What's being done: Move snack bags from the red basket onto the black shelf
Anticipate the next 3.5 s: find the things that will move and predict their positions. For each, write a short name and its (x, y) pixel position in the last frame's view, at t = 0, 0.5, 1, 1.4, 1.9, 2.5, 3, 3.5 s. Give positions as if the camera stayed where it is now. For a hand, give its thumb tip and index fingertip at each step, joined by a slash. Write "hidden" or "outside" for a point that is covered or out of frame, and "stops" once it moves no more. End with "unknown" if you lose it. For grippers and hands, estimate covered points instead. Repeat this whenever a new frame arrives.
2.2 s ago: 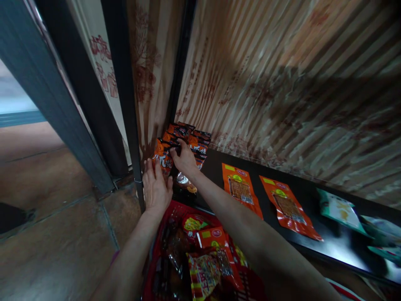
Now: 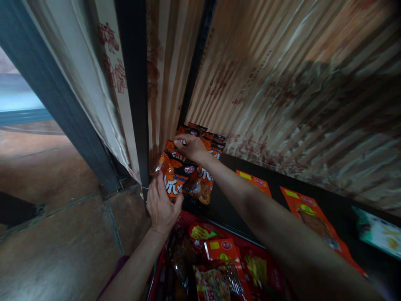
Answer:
right hand: (176, 141)/(174, 140) (176, 146)/(177, 140) (182, 140)/(180, 139) (193, 131)/(193, 125) (194, 131)/(190, 129) (191, 126)/(189, 129) (191, 129)/(190, 132) unknown

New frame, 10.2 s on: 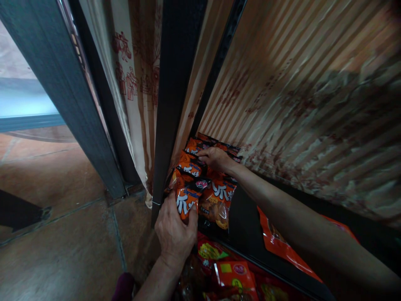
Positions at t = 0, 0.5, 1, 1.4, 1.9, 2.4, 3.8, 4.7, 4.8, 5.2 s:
orange and black snack bag: (187, 200) (185, 200) (185, 197) (187, 198) (205, 205) (212, 206) (209, 203) (222, 205) stops
orange and black snack bag: (188, 168) (186, 169) (185, 168) (186, 168) (182, 175) stops
orange and black snack bag: (219, 199) (219, 199) (219, 199) (219, 199) (219, 199) (219, 199) (223, 194) (231, 192) stops
left hand: (191, 204)/(175, 190) (186, 204)/(172, 192) (187, 203)/(172, 189) (190, 204)/(174, 190) (206, 213)/(189, 193) (214, 210)/(194, 189) (212, 206)/(193, 187) (223, 208)/(205, 186) stops
right hand: (200, 158)/(195, 159) (198, 158)/(194, 161) (198, 156)/(198, 155) (202, 156)/(198, 154) (225, 165)/(217, 162) (250, 220)/(255, 192) (230, 201)/(232, 195) (234, 199)/(237, 191) stops

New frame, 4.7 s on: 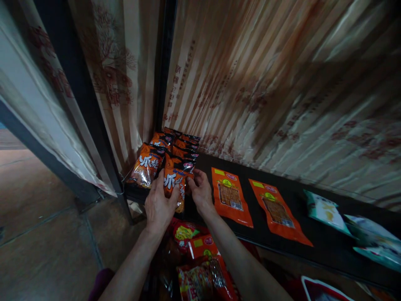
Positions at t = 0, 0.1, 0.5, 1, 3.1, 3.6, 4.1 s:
right hand: (187, 177)/(192, 171) (187, 177)/(191, 172) (187, 177)/(192, 170) (191, 169)/(190, 166) (199, 148)/(190, 152) (197, 145)/(189, 152) unknown

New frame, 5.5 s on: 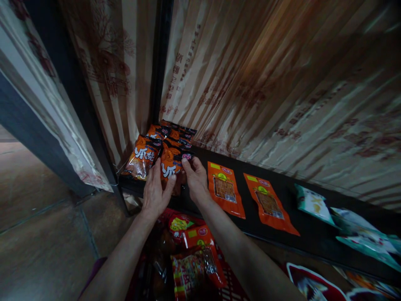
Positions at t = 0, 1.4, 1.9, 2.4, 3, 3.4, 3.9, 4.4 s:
left hand: (172, 176)/(160, 159) (168, 197)/(169, 180) (169, 191)/(167, 172) (169, 189)/(165, 172) (171, 190)/(166, 170) stops
right hand: (183, 159)/(183, 162) (190, 164)/(184, 159) unknown

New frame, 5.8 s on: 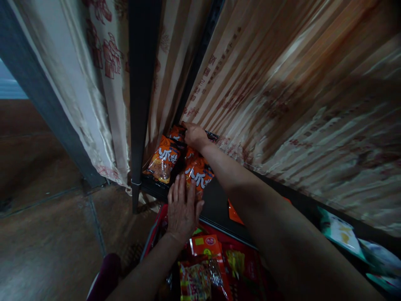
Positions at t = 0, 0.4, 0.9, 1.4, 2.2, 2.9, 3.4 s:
left hand: (199, 200)/(194, 181) (199, 200)/(193, 179) (199, 200)/(193, 178) (199, 199)/(193, 179) (200, 198)/(189, 177) (199, 193)/(191, 175) (199, 189)/(191, 172)

